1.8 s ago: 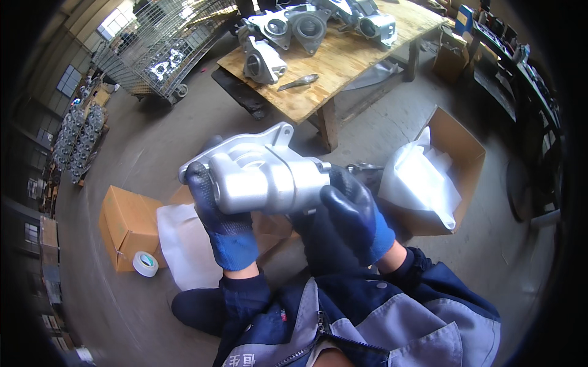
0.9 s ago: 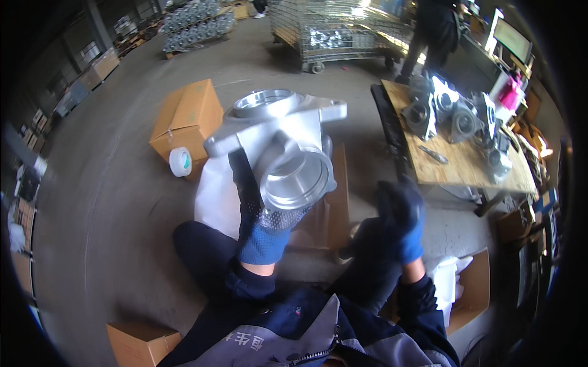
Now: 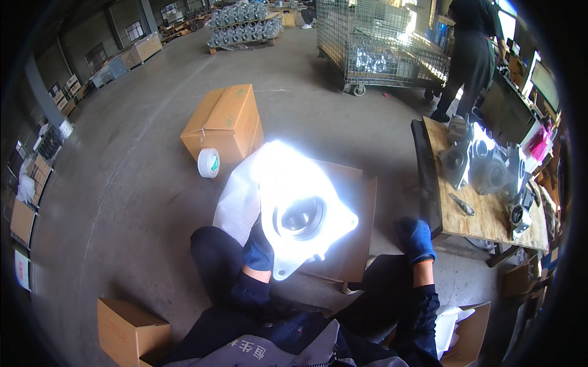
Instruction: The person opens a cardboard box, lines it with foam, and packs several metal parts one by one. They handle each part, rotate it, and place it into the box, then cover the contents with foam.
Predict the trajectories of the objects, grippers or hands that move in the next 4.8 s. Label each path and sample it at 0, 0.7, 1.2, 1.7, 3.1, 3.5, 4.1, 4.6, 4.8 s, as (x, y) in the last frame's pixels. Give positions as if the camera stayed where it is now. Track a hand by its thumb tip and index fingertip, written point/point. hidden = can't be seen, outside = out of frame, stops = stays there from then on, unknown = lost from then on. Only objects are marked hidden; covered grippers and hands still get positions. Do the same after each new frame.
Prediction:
silver flanged metal housing: (299, 213) (285, 199) (297, 187) (317, 212) (304, 215) stops
silver flanged metal housing: hidden hidden hidden hidden (481, 169) (493, 169) (468, 225) (330, 208) (267, 200)
left hand: (283, 213)/(279, 189) (270, 206)/(273, 193) (275, 174)/(299, 176) (324, 216)/(312, 209) (297, 203)/(294, 196) (318, 198)/(314, 185) (449, 236)/(469, 217) (277, 184)/(331, 175) (229, 180)/(296, 159)
right hand: (395, 223)/(400, 225) (379, 230)/(389, 229) (358, 249)/(380, 232) (358, 260)/(367, 260) (460, 188)/(471, 165) (485, 186)/(493, 160) (481, 231)/(475, 227) (415, 215)/(414, 216) (407, 231)/(411, 234)

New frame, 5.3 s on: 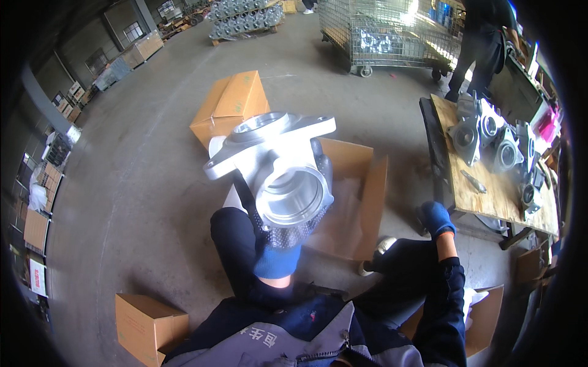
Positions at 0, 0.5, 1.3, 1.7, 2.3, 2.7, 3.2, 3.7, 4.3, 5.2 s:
silver flanged metal housing: (276, 167) (302, 172) (319, 186) (322, 180) (343, 200) (342, 207) (350, 199) stops
silver flanged metal housing: (465, 139) (465, 139) (465, 139) (465, 139) (465, 139) (465, 139) (467, 144) (412, 182) (340, 220) (345, 244)
left hand: (255, 164)/(306, 144) (278, 197)/(303, 186) (293, 176)/(299, 171) (317, 175)/(317, 170) (348, 205)/(340, 196) (356, 206)/(341, 206) (332, 174)/(325, 163) (363, 178)/(384, 189) (317, 209)/(343, 209) (323, 214)/(347, 210)
right hand: (416, 211)/(421, 212) (419, 210)/(421, 214) (415, 215)/(419, 221) (408, 232)/(414, 228) (413, 227)/(411, 225) (406, 216)/(407, 210) (469, 141)/(480, 138) (432, 172)/(426, 154) (423, 190)/(421, 187) (415, 235)/(410, 217)

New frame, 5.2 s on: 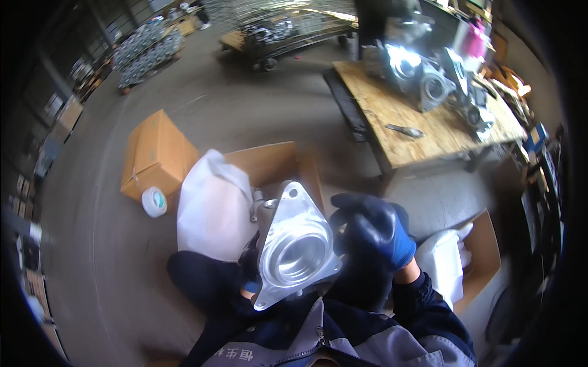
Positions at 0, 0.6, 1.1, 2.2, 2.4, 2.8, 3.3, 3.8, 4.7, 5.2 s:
silver flanged metal housing: (294, 248) (406, 218) (424, 193) (421, 208) stops
silver flanged metal housing: hidden (440, 99) (440, 99) (402, 106) (398, 105) (342, 126) (199, 196) (149, 222) (174, 209) (213, 229)
left hand: (249, 235)/(275, 218) (359, 193)/(360, 170) (249, 193)/(247, 182) (241, 215)/(234, 200) (248, 213)/(242, 197) (306, 186)/(287, 148) (198, 222)/(208, 198) (137, 227)/(149, 196) (161, 253)/(171, 223) (167, 228)/(181, 201)
right hand: (351, 220)/(341, 202) (432, 213)/(426, 203) (432, 195)/(435, 199) (410, 105)/(417, 96) (415, 109)/(411, 97) (361, 147)/(369, 125) (309, 167)/(296, 168) (335, 174)/(340, 174) (337, 178)/(341, 178) (308, 190)/(294, 183)

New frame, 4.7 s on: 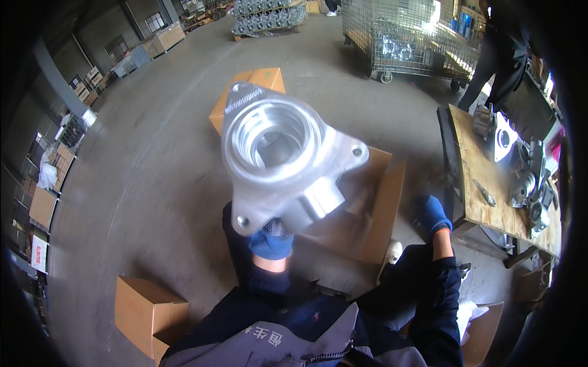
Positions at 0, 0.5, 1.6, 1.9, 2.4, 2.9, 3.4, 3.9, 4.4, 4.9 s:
silver flanged metal housing: (285, 156) (306, 193) (350, 197) (347, 201) (349, 186) (346, 192) stops
silver flanged metal housing: (502, 138) (502, 138) (502, 138) (502, 138) (502, 138) (502, 132) (486, 163) (375, 179) (279, 162) (265, 155)
left hand: (247, 189)/(269, 168) (265, 169)/(287, 153) (295, 180)/(288, 154) (293, 185)/(292, 161) (330, 226)/(332, 208) (336, 221)/(339, 201) (396, 201)/(408, 162) (357, 188)/(358, 166) (237, 161)/(290, 137) (235, 158)/(283, 135)
right hand: (411, 204)/(413, 206) (399, 199)/(391, 187) (347, 207)/(337, 197) (342, 212)/(343, 199) (345, 190)/(346, 189) (491, 135)/(502, 129) (496, 155)/(496, 143) (429, 159)/(420, 157) (414, 185)/(417, 193) (409, 182)/(412, 192)

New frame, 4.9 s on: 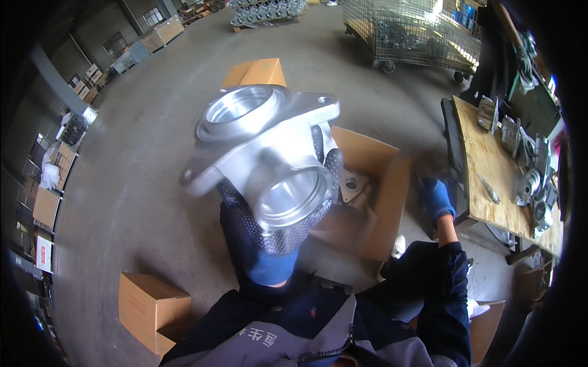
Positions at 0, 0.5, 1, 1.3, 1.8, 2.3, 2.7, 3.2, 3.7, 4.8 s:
silver flanged metal housing: (265, 151) (268, 150) (291, 168) (303, 176) (337, 183) (323, 220) (320, 224) (318, 223) (314, 229) (322, 222)
left hand: (234, 155)/(283, 130) (235, 169)/(277, 142) (263, 194)/(291, 168) (282, 193)/(297, 170) (328, 178)/(328, 170) (338, 214)/(333, 220) (324, 227)/(315, 222) (325, 227)/(312, 218) (319, 225)/(309, 223) (320, 240)/(320, 240)
right hand: (414, 177)/(417, 187) (413, 180)/(415, 191) (415, 183)/(420, 192) (412, 182)/(414, 192) (406, 194)/(410, 202) (412, 201)/(412, 202) (404, 205)/(404, 203) (402, 206)/(401, 206) (397, 211)/(396, 207) (337, 260)/(339, 261)

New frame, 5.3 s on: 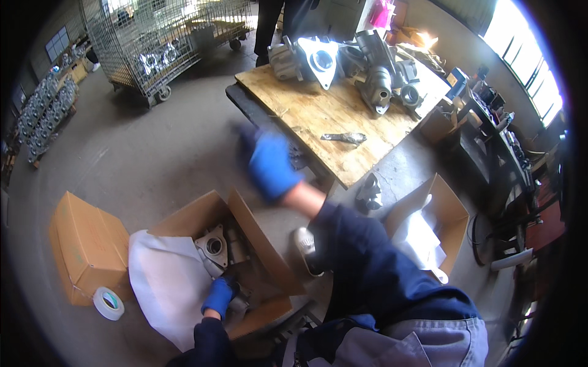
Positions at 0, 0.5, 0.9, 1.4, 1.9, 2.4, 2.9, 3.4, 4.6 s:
silver flanged metal housing: (318, 61) (326, 56) (331, 135) (199, 314) outside outside outside outside (237, 350)
left hand: (235, 284)/(234, 276) (202, 277)/(193, 257) (297, 226)/(250, 184) (183, 329)/(184, 289) outside/(125, 339) outside/(112, 338) outside/(139, 328) outside (279, 352)/(205, 320)
right hand: (236, 154)/(238, 140) (309, 67)/(318, 54) (338, 110)/(321, 83) (267, 181)/(265, 184) (282, 202)/(289, 199) (283, 200)/(290, 198) outside outside (258, 343)/(231, 315)

